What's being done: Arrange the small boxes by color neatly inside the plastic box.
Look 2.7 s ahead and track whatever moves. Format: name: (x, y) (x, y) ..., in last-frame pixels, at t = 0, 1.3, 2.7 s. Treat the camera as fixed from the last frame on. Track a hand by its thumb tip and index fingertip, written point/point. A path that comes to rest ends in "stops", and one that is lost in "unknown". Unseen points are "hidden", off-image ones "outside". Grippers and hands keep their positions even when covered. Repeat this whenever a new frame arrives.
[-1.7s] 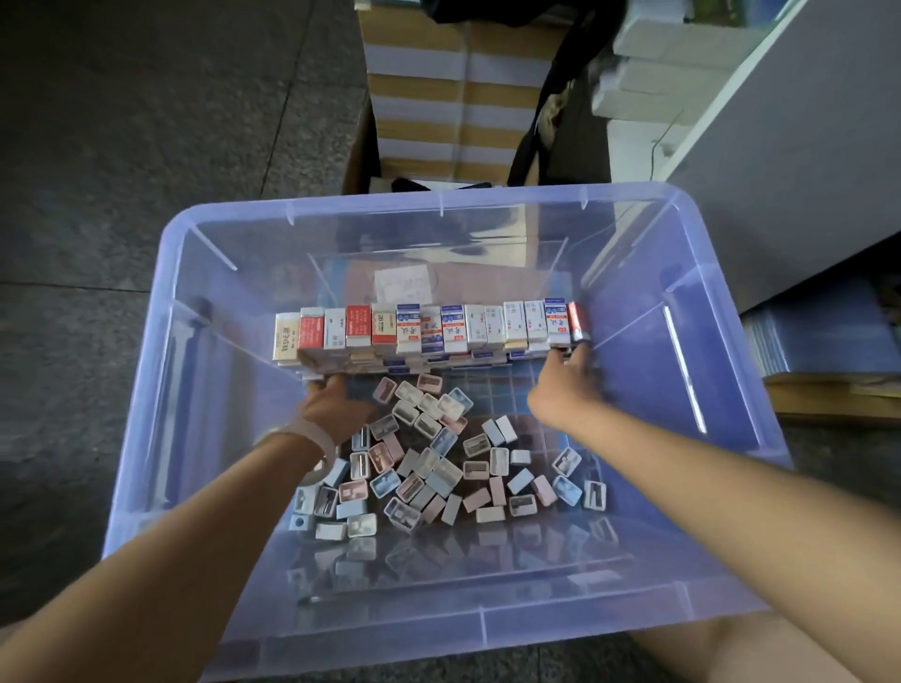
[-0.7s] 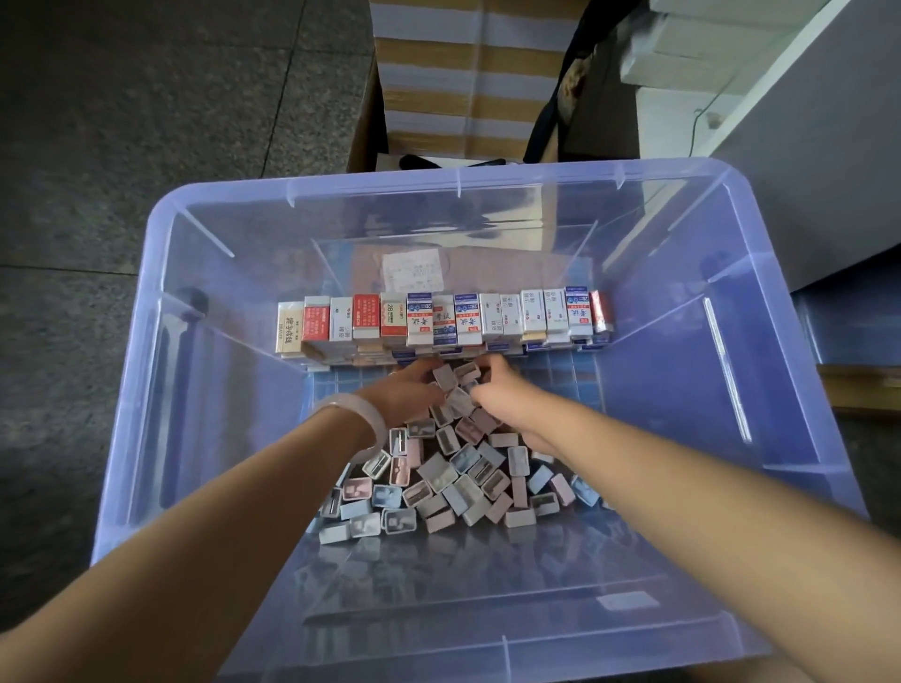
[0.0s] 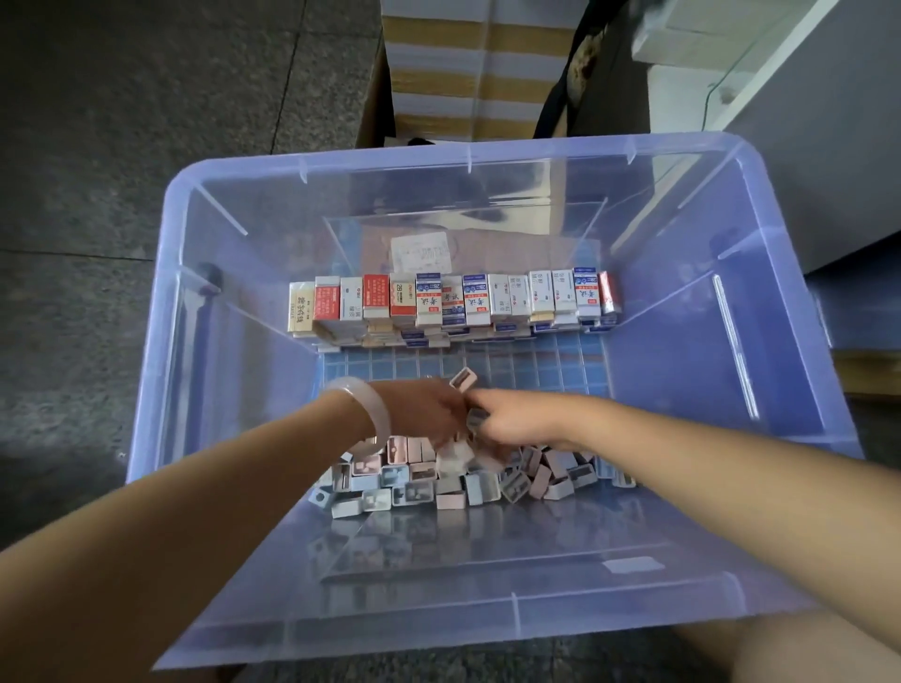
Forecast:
left hand: (451, 423)/(461, 440) (430, 432)/(435, 447) (397, 417)/(408, 396)
right hand: (479, 436)/(456, 429) (452, 447)/(433, 441) (482, 415)/(456, 405)

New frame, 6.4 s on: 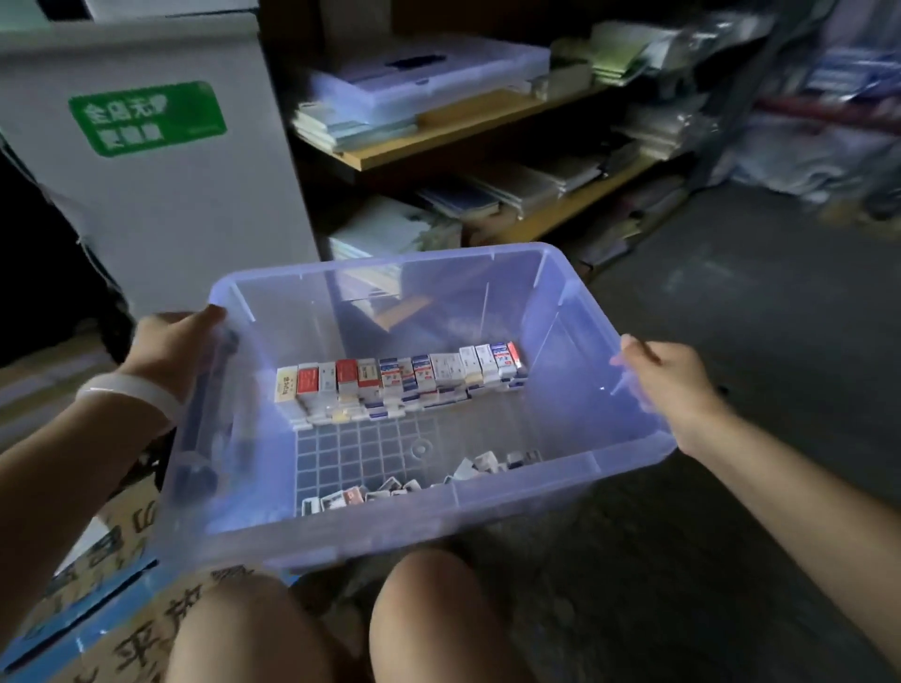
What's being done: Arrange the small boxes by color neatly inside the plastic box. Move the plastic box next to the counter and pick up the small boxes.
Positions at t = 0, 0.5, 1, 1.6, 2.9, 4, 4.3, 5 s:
translucent purple plastic bin: (415, 415) (600, 459) (899, 660) outside outside stops
pile of small pastel sharpeners: (422, 486) (422, 486) (422, 486) (422, 486) (422, 486) outside outside outside
right hand: (623, 333)/(608, 358) (871, 479)/(840, 499) outside outside outside outside outside outside

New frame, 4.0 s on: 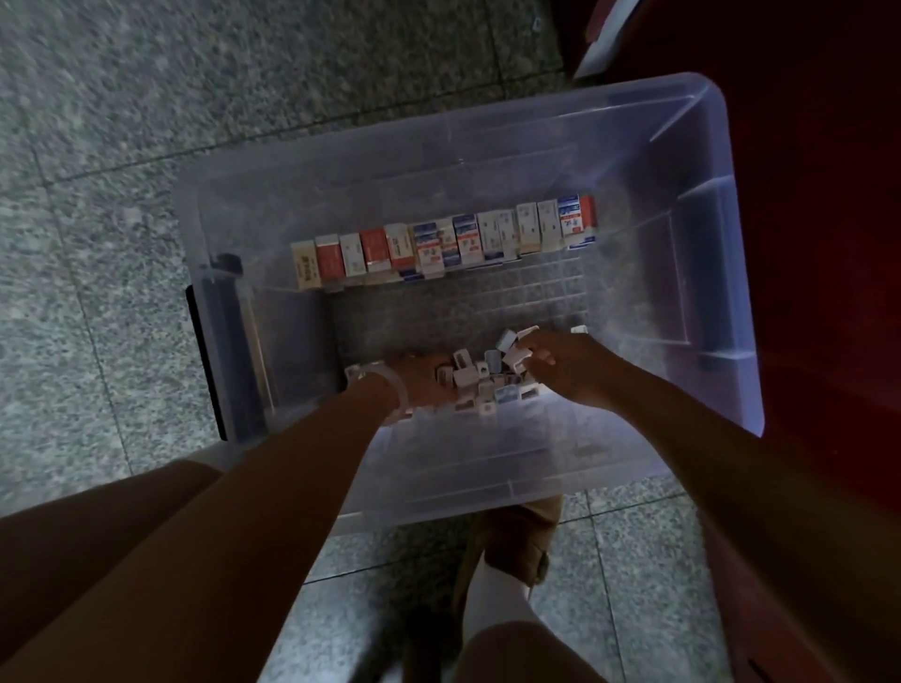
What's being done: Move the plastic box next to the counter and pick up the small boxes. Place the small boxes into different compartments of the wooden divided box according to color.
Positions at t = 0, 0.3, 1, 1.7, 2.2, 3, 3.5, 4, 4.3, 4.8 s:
pile of small pastel sharpeners: (486, 380) (489, 377) (520, 350) stops
handful of pastel sharpeners: hidden (464, 385) (492, 386) (454, 320) hidden hidden hidden hidden hidden hidden
left hand: (465, 396)/(453, 370) (463, 400)/(461, 375) (490, 401)/(493, 400) (468, 248)/(471, 302) unknown
right hand: (523, 353)/(510, 341) (515, 357)/(502, 349) (503, 379)/(497, 343) (570, 380)/(554, 336) unknown

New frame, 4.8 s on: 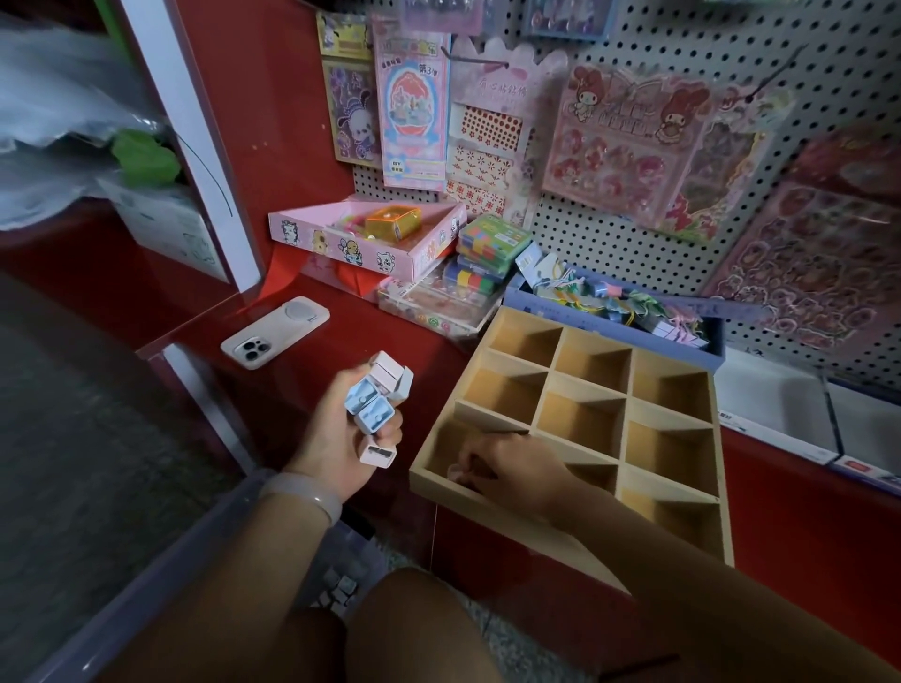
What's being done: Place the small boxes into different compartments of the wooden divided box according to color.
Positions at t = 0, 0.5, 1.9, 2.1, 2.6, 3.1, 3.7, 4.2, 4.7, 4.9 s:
handful of pastel sharpeners: (376, 403) (392, 407) (411, 420) (427, 417) (446, 414) (416, 407) (412, 411) (409, 413) (436, 420) (434, 415)
small pink sharpener: hidden hidden (429, 377) (443, 378) (470, 369) (469, 440) (483, 449) (470, 433) stops
small pink sharpener: hidden hidden hidden hidden (458, 391) (425, 380) (421, 384) (418, 389) (455, 386) (482, 379)
small blue sharpener: (374, 413) (390, 417) (414, 429) (429, 426) (446, 420) (414, 410) (410, 414) (407, 419) (437, 425) (434, 416)
left hand: (376, 366)/(396, 385) (392, 371)/(409, 388) (423, 383)/(432, 392) (436, 388)/(447, 400) (454, 391)/(453, 394) (424, 381)/(417, 393) (425, 384)/(414, 396) (417, 388)/(415, 388) (448, 393)/(479, 386) (435, 386)/(440, 387)
right hand: (455, 472)/(459, 468) (465, 435)/(458, 429) (428, 390)/(419, 352) (449, 382)/(428, 357) (476, 373)/(479, 370) (476, 430)/(463, 416) (475, 439)/(483, 430) (468, 412)/(475, 394) (453, 385)/(454, 386) (478, 372)/(482, 377)

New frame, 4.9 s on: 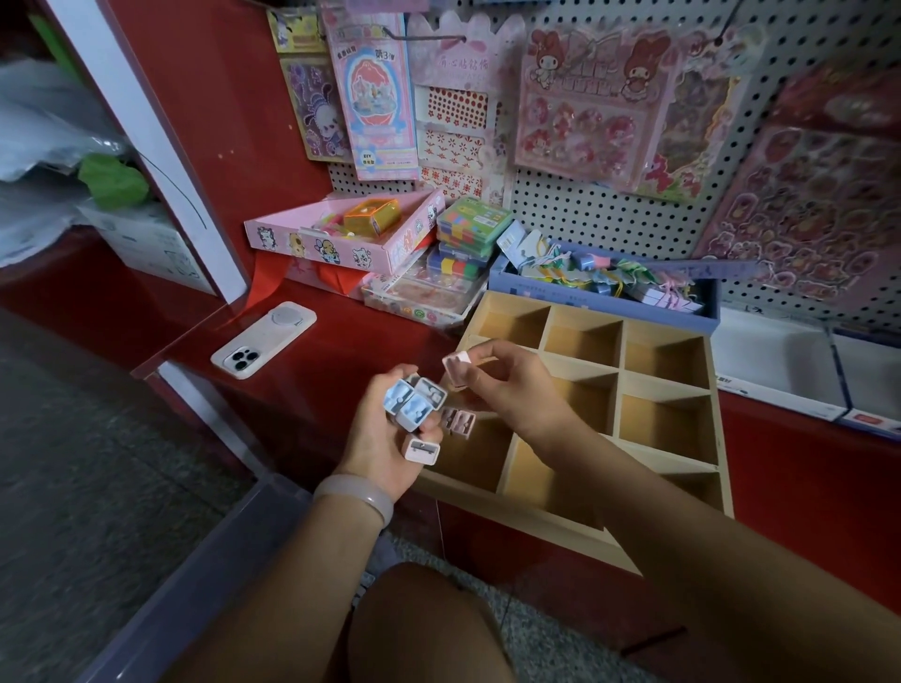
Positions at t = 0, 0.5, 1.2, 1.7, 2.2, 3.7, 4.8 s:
handful of pastel sharpeners: (414, 408) (390, 406) (383, 412) (388, 411) (390, 413) (377, 421) (397, 430)
small pink sharpener: (458, 368) (459, 422) (453, 458) (465, 447) (472, 431) hidden (474, 434)
small white sharpener: (431, 391) (409, 390) (400, 395) (405, 395) (407, 396) (445, 458) (435, 439)
small blue sharpener: (414, 410) (390, 410) (382, 416) (387, 414) (390, 414) (382, 425) (400, 436)
left hand: (414, 379)/(416, 380) (390, 378)/(393, 375) (381, 386)/(386, 379) (386, 385)/(390, 379) (388, 387)/(391, 378) (383, 387)/(389, 383) (413, 395)/(437, 401)
right hand: (452, 361)/(458, 366) (453, 412)/(441, 402) (452, 449)/(442, 436) (458, 437)/(453, 413) (466, 421)/(470, 411) (452, 446)/(438, 435) (426, 404)/(406, 384)

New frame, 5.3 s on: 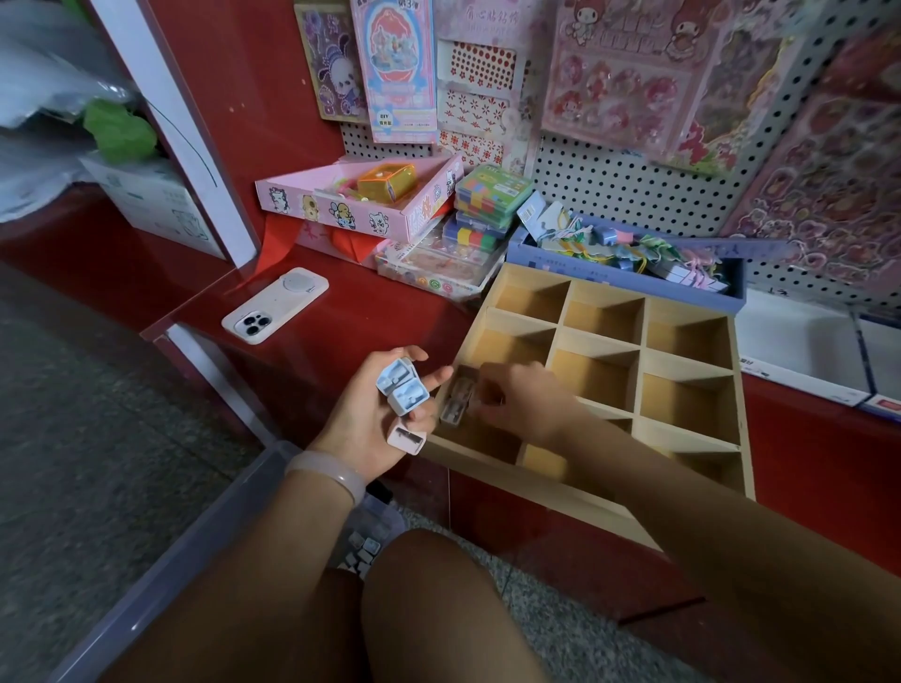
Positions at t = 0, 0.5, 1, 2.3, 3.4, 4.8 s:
handful of pastel sharpeners: (403, 393) (401, 396) (404, 396) (424, 404) (425, 400) (401, 396)
small white sharpener: (460, 399) (471, 423) stops
small white sharpener: hidden hidden hidden (463, 374) (486, 427) (486, 427)
small blue sharpener: (408, 396) (405, 399) (408, 399) (430, 409) (432, 402) (472, 389)
left hand: (415, 359)/(425, 363) (415, 364)/(423, 366) (413, 361)/(434, 358) (441, 369)/(470, 383) (438, 359)/(441, 384) (406, 357)/(411, 385)
right hand: (469, 401)/(484, 395) (478, 416)/(480, 413) (466, 399)/(465, 383) (470, 383)/(469, 362) (434, 396)/(449, 374) (459, 385)/(468, 365)

